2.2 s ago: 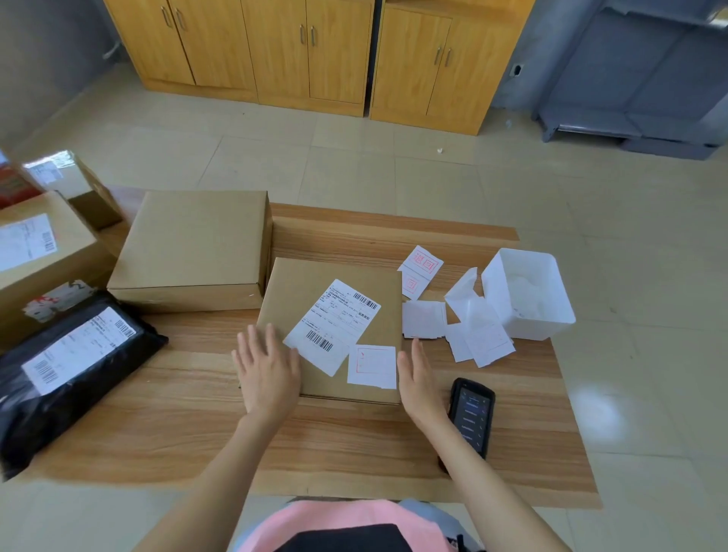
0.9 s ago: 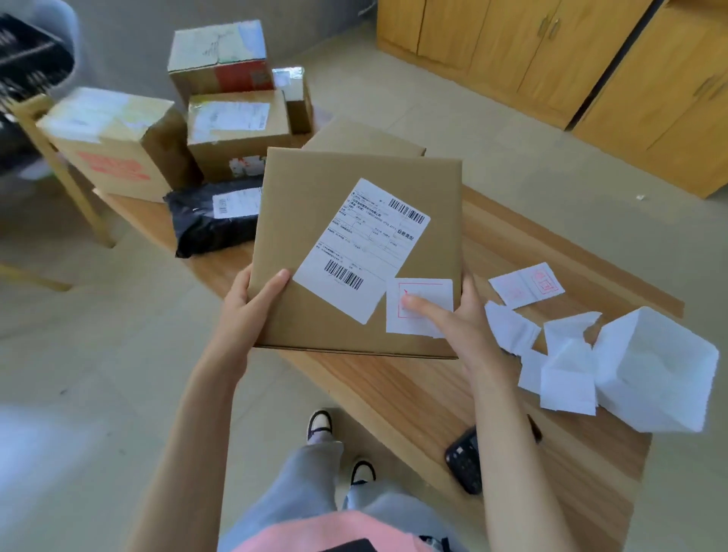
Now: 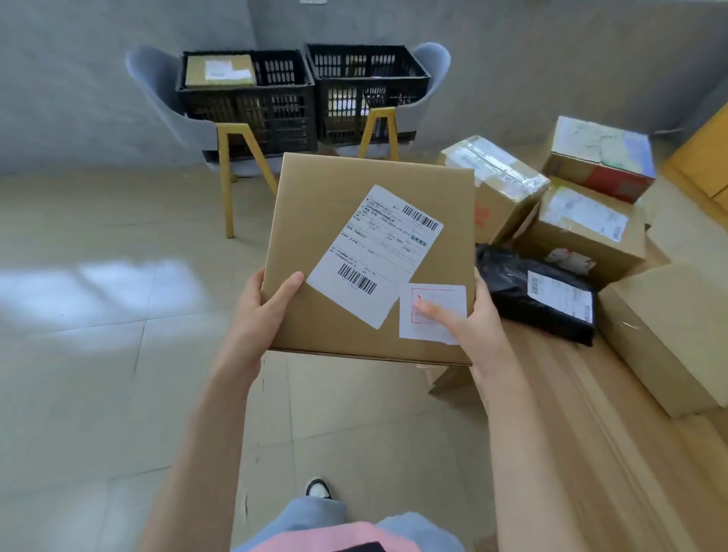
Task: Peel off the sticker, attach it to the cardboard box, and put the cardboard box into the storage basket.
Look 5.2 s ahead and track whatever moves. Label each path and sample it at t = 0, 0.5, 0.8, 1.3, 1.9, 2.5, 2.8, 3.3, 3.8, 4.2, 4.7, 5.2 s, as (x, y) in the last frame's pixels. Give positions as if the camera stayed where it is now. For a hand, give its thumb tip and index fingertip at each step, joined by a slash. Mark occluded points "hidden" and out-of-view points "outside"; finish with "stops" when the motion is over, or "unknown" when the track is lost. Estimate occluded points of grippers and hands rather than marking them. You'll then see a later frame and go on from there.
cardboard box with slanted shipping label and sticker: (375, 258) (283, 197) (268, 150) (277, 90) (291, 43) (320, 32) (334, 27) (348, 39) (346, 79) (344, 91) (342, 98) (342, 77)
left hand: (298, 269)/(287, 263) (209, 205)/(203, 209) (204, 152)/(198, 160) (228, 81)/(221, 92) (254, 33)/(243, 45) (290, 24)/(280, 36) (307, 16)/(296, 28) (326, 30)/(315, 43) (328, 69)/(316, 83) (326, 79)/(312, 88) (328, 92)/(313, 92) (337, 56)/(328, 55)
right hand: (411, 307)/(444, 260) (314, 217)/(338, 185) (295, 156)/(314, 133) (301, 88)/(317, 69) (307, 44)/(322, 33) (333, 33)/(347, 27) (348, 24)/(357, 19) (361, 33)/(367, 30) (360, 72)/(365, 67) (358, 83)/(365, 84) (356, 92)/(365, 92) (359, 64)/(368, 62)

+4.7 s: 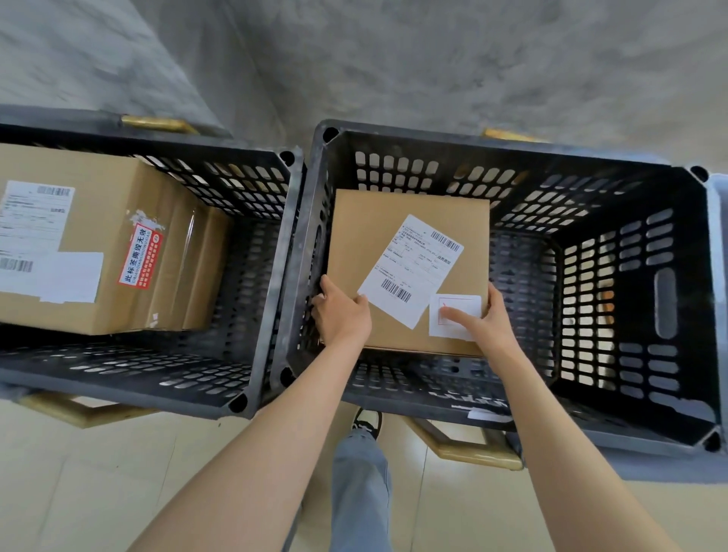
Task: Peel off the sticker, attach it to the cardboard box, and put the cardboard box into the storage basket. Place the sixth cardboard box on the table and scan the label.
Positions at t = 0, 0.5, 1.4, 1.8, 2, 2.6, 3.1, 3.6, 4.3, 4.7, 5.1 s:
cardboard box with slanted shipping label and sticker: (408, 271) (406, 279) outside hidden hidden hidden hidden hidden hidden hidden hidden
left hand: (356, 295)/(318, 275) (391, 267)/(372, 231) unknown
right hand: (441, 310)/(480, 280) (477, 276)/(523, 246) unknown

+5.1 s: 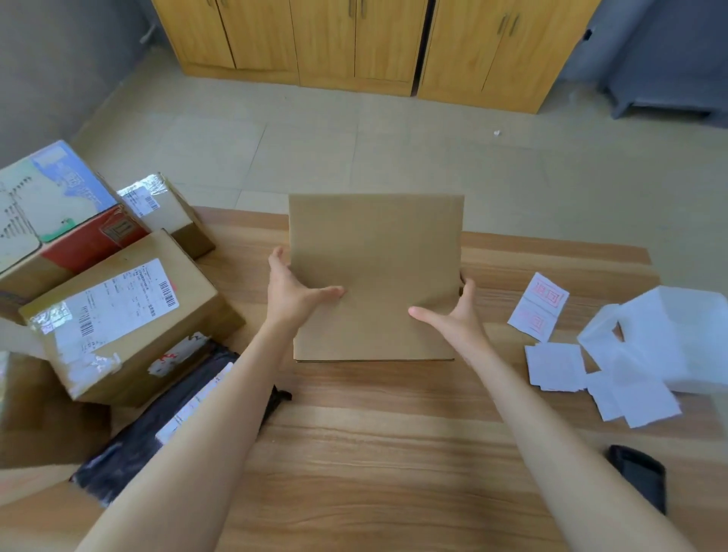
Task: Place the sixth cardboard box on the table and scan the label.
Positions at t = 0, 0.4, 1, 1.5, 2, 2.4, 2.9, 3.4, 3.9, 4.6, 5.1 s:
flat cardboard box with small shipping label: (375, 277) (404, 309) (410, 366) (403, 351) (395, 379) (387, 378) (394, 381) (416, 352) (434, 362) (427, 363) (434, 367)
black handheld barcode scanner: (639, 476) (639, 476) (639, 476) (639, 476) (639, 476) (639, 476) (639, 476) (639, 476) (639, 476) (639, 476) (624, 497)
left hand: (343, 287)/(282, 248) (344, 343)/(314, 295) (335, 313)/(337, 345) (342, 375)/(321, 308) (344, 407)/(318, 340) (370, 325)/(355, 272) (417, 338)/(403, 292) (407, 313)/(373, 282) (396, 352)/(354, 338) (402, 360)/(355, 357) (412, 390)/(373, 375)
right hand: (411, 309)/(453, 274) (449, 375)/(474, 319) (486, 321)/(489, 348) (474, 381)/(480, 316) (450, 421)/(471, 362) (451, 403)/(493, 417) (400, 414)/(423, 457) (433, 376)/(479, 388) (462, 367)/(486, 350) (572, 429)/(602, 416) (593, 496)/(618, 505)

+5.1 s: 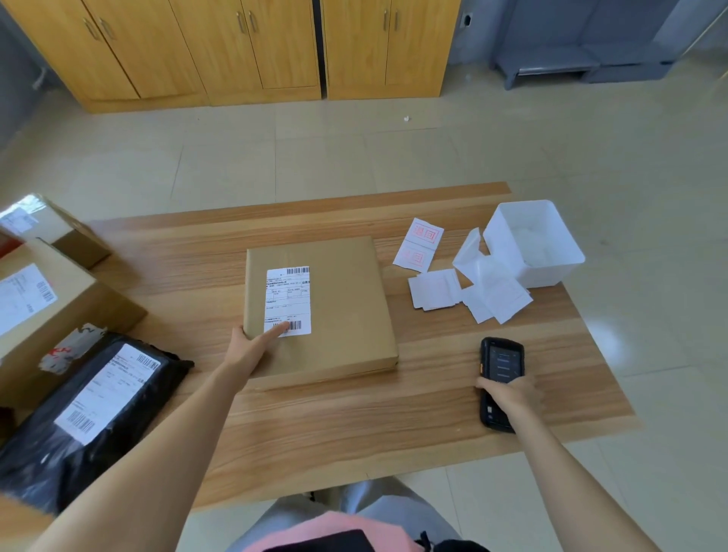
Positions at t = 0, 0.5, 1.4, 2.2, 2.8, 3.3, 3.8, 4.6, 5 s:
black handheld barcode scanner: (502, 381) (448, 345) (284, 412) (297, 435) (440, 369) (461, 386) (465, 387) stops
left hand: (293, 328)/(265, 328) (301, 358)/(260, 331) (292, 373)/(257, 333) (296, 371)/(257, 335) (299, 371)/(257, 337) (303, 369)/(269, 340) (308, 371)/(273, 341) (327, 307)/(289, 276) (415, 286)/(385, 257)
right hand: (473, 385)/(506, 393) (441, 327)/(434, 332) (280, 438)/(293, 391) (292, 467)/(301, 408) (421, 390)/(450, 347) (446, 413)/(473, 362) (451, 420)/(472, 373) (461, 333)/(470, 301) (476, 316)/(482, 287)

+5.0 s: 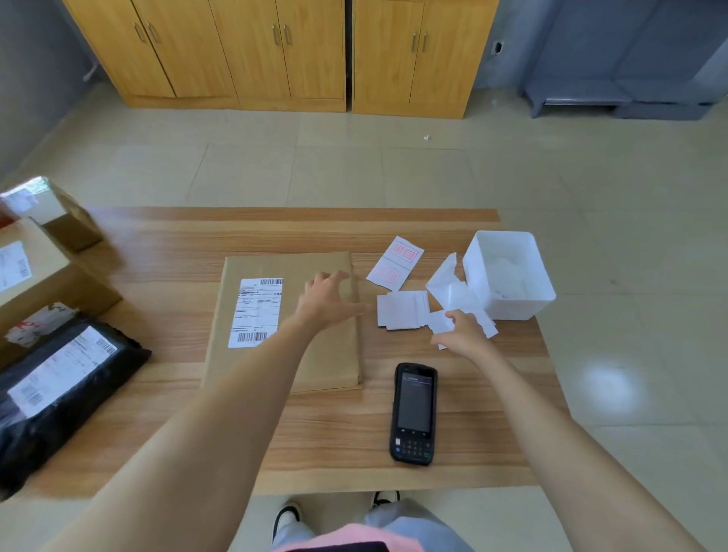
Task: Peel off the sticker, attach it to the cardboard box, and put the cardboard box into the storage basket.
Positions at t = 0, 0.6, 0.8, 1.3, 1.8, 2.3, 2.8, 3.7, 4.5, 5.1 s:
white sticker with red stamp on backing paper: hidden hidden hidden (422, 302) (425, 298) (455, 285) (421, 272) (371, 265) (374, 275) (383, 272)
stack of white sticker sheets: (403, 310) (408, 308) (408, 309) (408, 307) (407, 303) (421, 301) (407, 314) stops
left hand: (369, 304)/(346, 272) (412, 312)/(392, 286) (408, 312)/(390, 287) (407, 314)/(389, 288) (406, 309)/(387, 282) (412, 301)/(392, 271) (416, 282)/(402, 256) (351, 255)/(346, 264) (362, 258)/(364, 251) (372, 252)/(362, 249)
right hand: (433, 341)/(447, 312) (427, 316)/(424, 287) (422, 321)/(420, 292) (426, 312)/(430, 296) (438, 289)/(442, 302) (469, 278)/(467, 292) (440, 262)/(446, 272) (389, 254)/(387, 243) (379, 258)/(383, 243) (388, 251)/(387, 257)

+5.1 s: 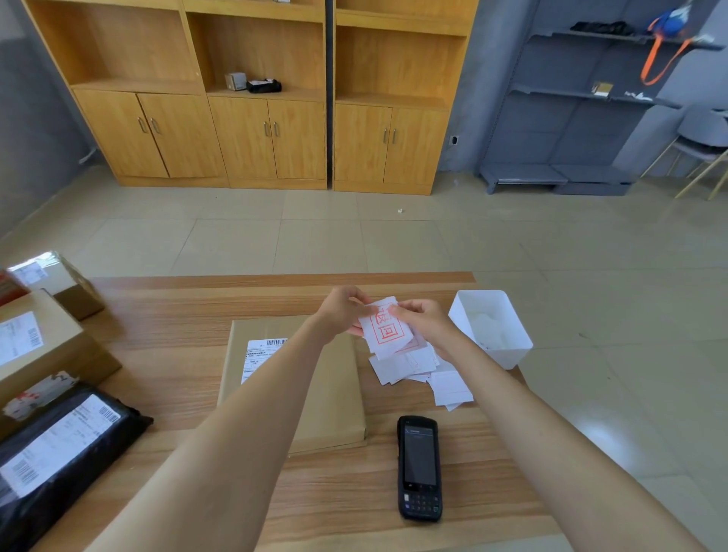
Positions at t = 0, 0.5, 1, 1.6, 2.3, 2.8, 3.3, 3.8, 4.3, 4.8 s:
white sticker with red stamp on backing paper: (386, 327) (389, 333) (383, 334) (380, 326) (382, 332) (386, 335) (384, 335) (391, 333) (399, 329) (414, 330)
left hand: (376, 309)/(367, 307) (387, 308)/(388, 306) (390, 311)/(387, 310) (378, 295)/(378, 298) (381, 300)/(381, 303) (393, 307)/(393, 311) (392, 308)/(391, 310) (390, 311)/(390, 314) (391, 303)/(388, 306) (392, 298)/(388, 302)
right hand: (389, 308)/(388, 314) (387, 315)/(392, 327) (383, 318)/(405, 332) (391, 317)/(383, 328) (402, 297)/(389, 321) (395, 309)/(384, 321) (391, 311)/(381, 317) (394, 330)/(393, 327) (423, 330)/(414, 325) (443, 328)/(428, 325)

